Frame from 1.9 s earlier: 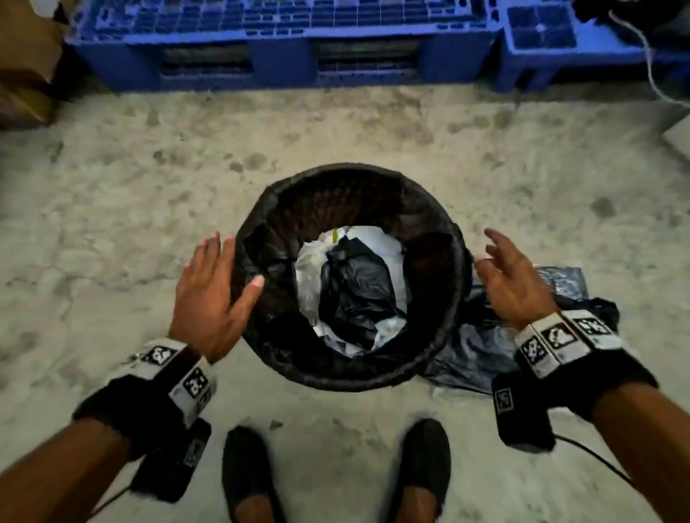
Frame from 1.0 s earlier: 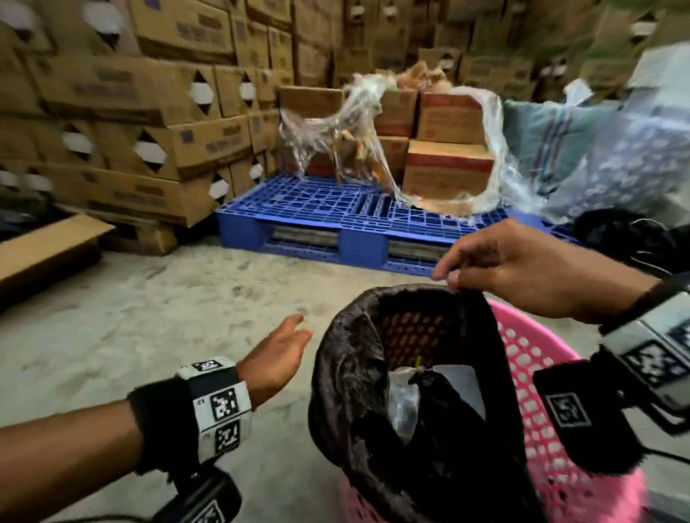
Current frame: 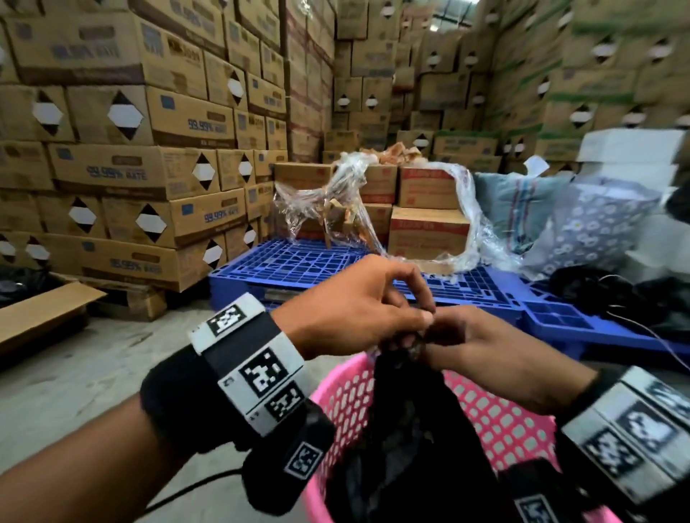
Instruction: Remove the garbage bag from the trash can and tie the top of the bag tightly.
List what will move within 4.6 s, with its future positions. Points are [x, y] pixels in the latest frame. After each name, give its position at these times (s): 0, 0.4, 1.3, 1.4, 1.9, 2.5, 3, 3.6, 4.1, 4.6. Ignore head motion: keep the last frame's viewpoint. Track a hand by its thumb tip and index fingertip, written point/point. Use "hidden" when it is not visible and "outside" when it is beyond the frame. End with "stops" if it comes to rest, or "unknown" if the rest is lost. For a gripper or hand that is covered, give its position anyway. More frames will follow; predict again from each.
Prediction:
filled black garbage bag: [415, 448] [422, 469] [427, 499] [428, 497] [439, 472] [441, 458] [425, 482] [431, 486] [430, 491] [430, 497]
left hand: [431, 312]/[430, 309] [407, 352]/[432, 365] [386, 354]/[363, 350] [384, 351]/[374, 337] [442, 332]/[448, 353] [462, 330]/[448, 351] [436, 385]/[413, 406] [437, 384]/[430, 413] [430, 383]/[427, 410] [429, 378]/[431, 407]
right hand: [401, 356]/[391, 350] [412, 378]/[416, 379] [497, 401]/[501, 419] [497, 374]/[495, 393] [491, 380]/[510, 369] [474, 320]/[456, 302] [448, 399]/[442, 397] [449, 384]/[454, 381] [440, 406]/[441, 380] [443, 392]/[446, 380]

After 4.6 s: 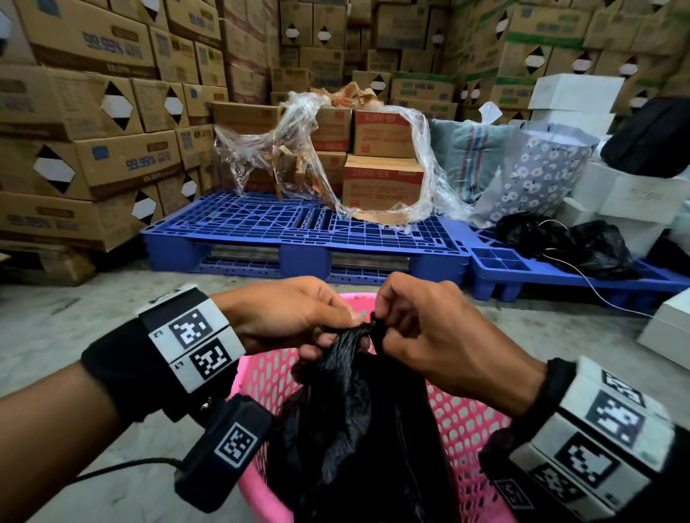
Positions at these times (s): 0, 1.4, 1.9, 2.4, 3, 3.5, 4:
filled black garbage bag: [361, 437] [376, 462] [366, 451] [362, 457] [361, 463] [367, 463] [363, 456]
left hand: [362, 321]/[362, 350] [401, 338]/[412, 352] [380, 336]/[372, 356] [368, 346]/[361, 355] [367, 348]/[369, 367] [304, 374]/[298, 379] [349, 359]/[345, 371]
right hand: [375, 334]/[376, 321] [419, 316]/[416, 323] [387, 349]/[381, 365] [376, 358]/[368, 361] [374, 361]/[380, 368] [458, 373]/[473, 390] [434, 336]/[426, 293]

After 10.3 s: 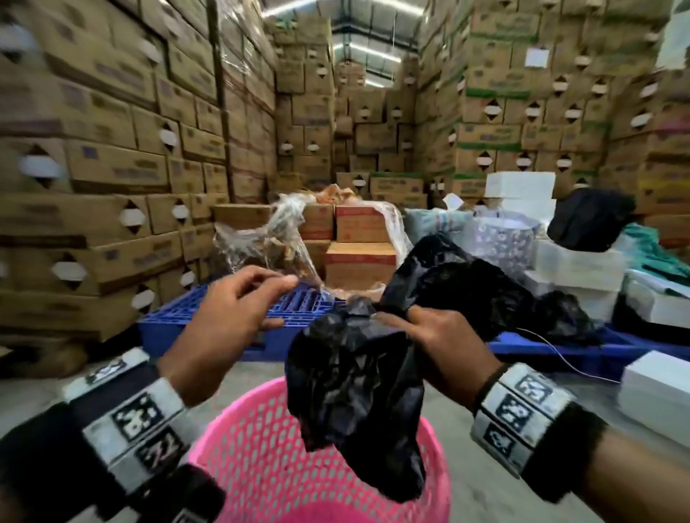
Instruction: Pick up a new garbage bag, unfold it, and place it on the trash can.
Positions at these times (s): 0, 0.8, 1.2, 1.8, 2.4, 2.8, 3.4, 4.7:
empty black garbage bag: [377, 367] [288, 379] [317, 421] [318, 481] outside outside outside [316, 501]
left hand: [304, 278]/[306, 283] [318, 385]/[295, 335] [293, 395]/[300, 385] [291, 424]/[290, 436] outside outside outside [211, 448]/[212, 425]
right hand: [396, 350]/[374, 329] [327, 353]/[327, 359] [353, 388]/[327, 375] [377, 417]/[366, 432] outside outside outside [408, 435]/[400, 419]

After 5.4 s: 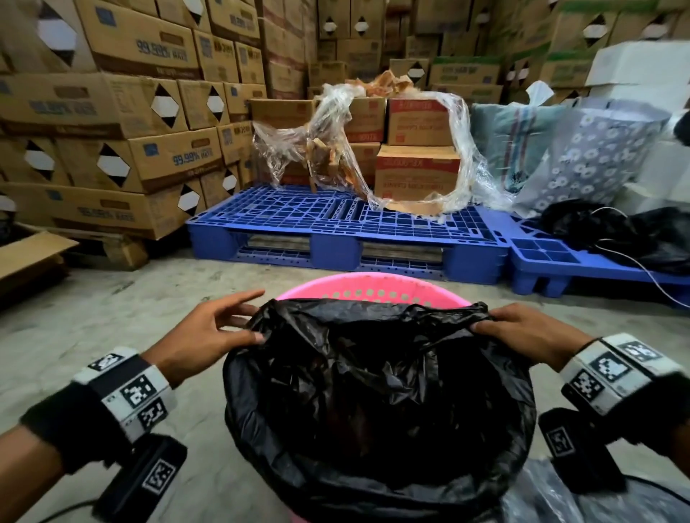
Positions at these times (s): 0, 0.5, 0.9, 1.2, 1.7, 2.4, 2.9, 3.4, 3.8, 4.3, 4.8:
empty black garbage bag: [377, 399] [363, 387] [332, 367] [355, 336] [361, 352] [389, 383] [388, 385] [401, 400] [395, 399] [379, 404] [404, 379]
pink plastic mesh trash can: [372, 291] [376, 513] [373, 478] [380, 445] [372, 522] stops
left hand: [260, 339]/[271, 293] outside/[373, 456] [244, 417]/[281, 402] [341, 376]/[343, 334] [354, 437]/[330, 424] [285, 481]/[284, 489] outside/[289, 491] [302, 502]/[316, 468] [329, 478]/[324, 447] [287, 385]/[278, 304] [289, 374]/[281, 303]
right hand: [468, 325]/[476, 342] [480, 419]/[521, 475] [482, 413]/[458, 395] [455, 468]/[432, 410] [402, 428]/[393, 379] [458, 494]/[469, 473] [517, 503]/[486, 495] [560, 445]/[547, 459] [523, 436]/[499, 425] [369, 436]/[324, 384] [365, 453]/[340, 425]

